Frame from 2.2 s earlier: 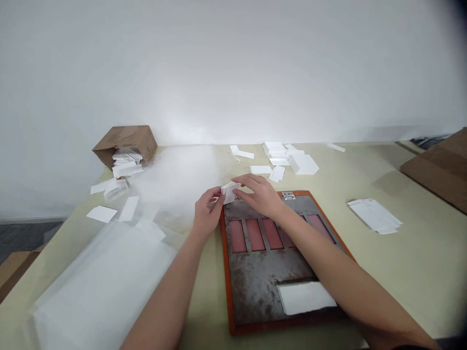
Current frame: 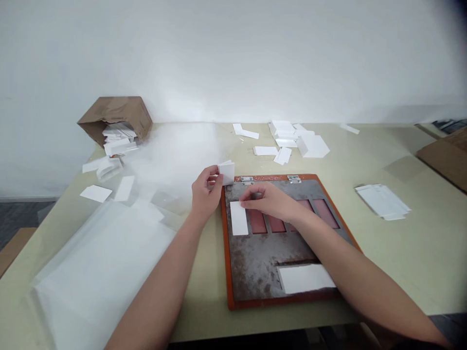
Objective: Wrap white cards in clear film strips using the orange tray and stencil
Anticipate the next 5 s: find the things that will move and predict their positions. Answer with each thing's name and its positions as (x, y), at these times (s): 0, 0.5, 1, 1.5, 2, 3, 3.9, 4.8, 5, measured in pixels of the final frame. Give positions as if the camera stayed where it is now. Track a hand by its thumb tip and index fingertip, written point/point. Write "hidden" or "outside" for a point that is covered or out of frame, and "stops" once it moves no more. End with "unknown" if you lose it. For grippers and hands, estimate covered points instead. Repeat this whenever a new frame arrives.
small stack of white cards: (226, 173) (226, 173) (227, 173) (227, 173) (235, 177) stops
left hand: (220, 176)/(221, 170) (221, 176)/(221, 170) (221, 176)/(221, 170) (221, 176)/(221, 171) (228, 182)/(231, 177) stops
right hand: (241, 205)/(241, 204) (242, 212)/(242, 207) (242, 213)/(245, 203) (242, 224)/(245, 220) (249, 184)/(239, 175) (248, 184)/(241, 182) (261, 197)/(260, 196) (259, 202)/(258, 202) (259, 202)/(258, 202)

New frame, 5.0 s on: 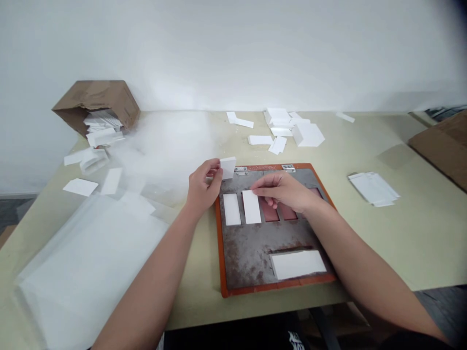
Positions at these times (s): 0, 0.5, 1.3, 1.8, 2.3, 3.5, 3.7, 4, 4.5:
right hand: (252, 192)/(252, 193) (252, 193)/(251, 194) (251, 196)/(249, 195) (251, 199)/(250, 195) (251, 201)/(250, 196) (252, 205)/(250, 195) (251, 205)/(249, 196) (251, 213)/(250, 202) (251, 215)/(251, 204)

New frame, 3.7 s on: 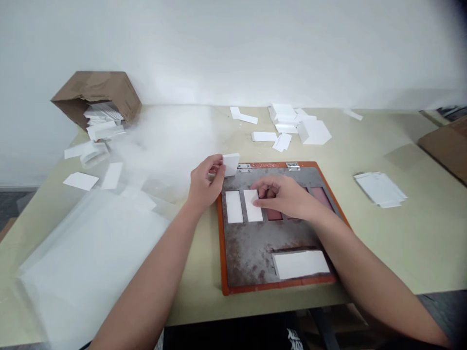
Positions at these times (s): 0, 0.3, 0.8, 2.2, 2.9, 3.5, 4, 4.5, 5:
small stack of white cards: (231, 164) (230, 165) (231, 164) (241, 170) stops
white card: hidden hidden hidden (257, 187) (276, 203) stops
left hand: (221, 167)/(226, 163) (222, 168)/(226, 163) (222, 167)/(226, 163) (233, 175)/(239, 161) stops
right hand: (254, 203)/(252, 194) (254, 211)/(253, 200) (254, 213)/(253, 202) (270, 188)/(272, 187) (277, 190)/(275, 190) (276, 191)/(274, 190) (276, 190)/(275, 190) (275, 191)/(273, 191) (273, 193)/(272, 193)

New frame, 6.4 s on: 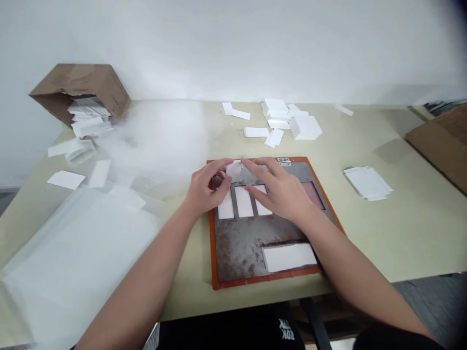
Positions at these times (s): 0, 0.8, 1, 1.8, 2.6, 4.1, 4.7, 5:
white card: hidden (290, 177) (287, 193) (284, 196) stops
right hand: (250, 186)/(241, 161) (297, 166)/(296, 165) (291, 179)/(289, 178) (286, 183)/(284, 182) (285, 183)/(284, 183) (285, 184)/(283, 183) (283, 183)/(283, 184) (282, 184)/(281, 186)

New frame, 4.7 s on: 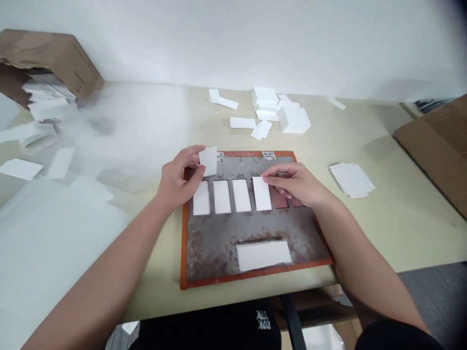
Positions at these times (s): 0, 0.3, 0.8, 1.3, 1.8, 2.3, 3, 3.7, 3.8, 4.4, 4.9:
white card: (209, 161) (209, 161) (209, 161) (209, 161) (209, 161) (209, 162) (209, 162) (262, 191) (267, 186) (281, 190) (280, 191)
left hand: (201, 168)/(203, 151) (201, 168)/(203, 151) (201, 168)/(203, 151) (200, 169)/(204, 150) (200, 169)/(204, 151) (200, 169)/(204, 151) (201, 168)/(205, 151) (247, 209)/(263, 187) (245, 207)/(252, 181) (243, 213)/(238, 186) (243, 213)/(239, 185)
right hand: (263, 179)/(263, 180) (261, 180)/(261, 182) (260, 182)/(260, 181) (260, 184)/(261, 181) (260, 186)/(262, 181) (266, 187)/(267, 181) (263, 193)/(264, 186) (272, 191)/(270, 191) (281, 183)/(279, 181) (286, 182)/(284, 178) (284, 183)/(282, 178)

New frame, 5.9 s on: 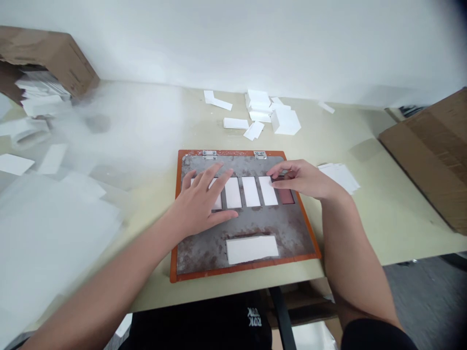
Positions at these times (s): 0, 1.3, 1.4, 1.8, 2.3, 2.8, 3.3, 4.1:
white card: hidden (255, 126) (255, 126) (265, 130) (286, 151) (287, 187) stops
right hand: (270, 184)/(269, 179) (254, 136)/(261, 120) (256, 130)/(261, 118) (271, 128)/(274, 126) (293, 144)/(297, 143) (289, 177)/(287, 175) stops

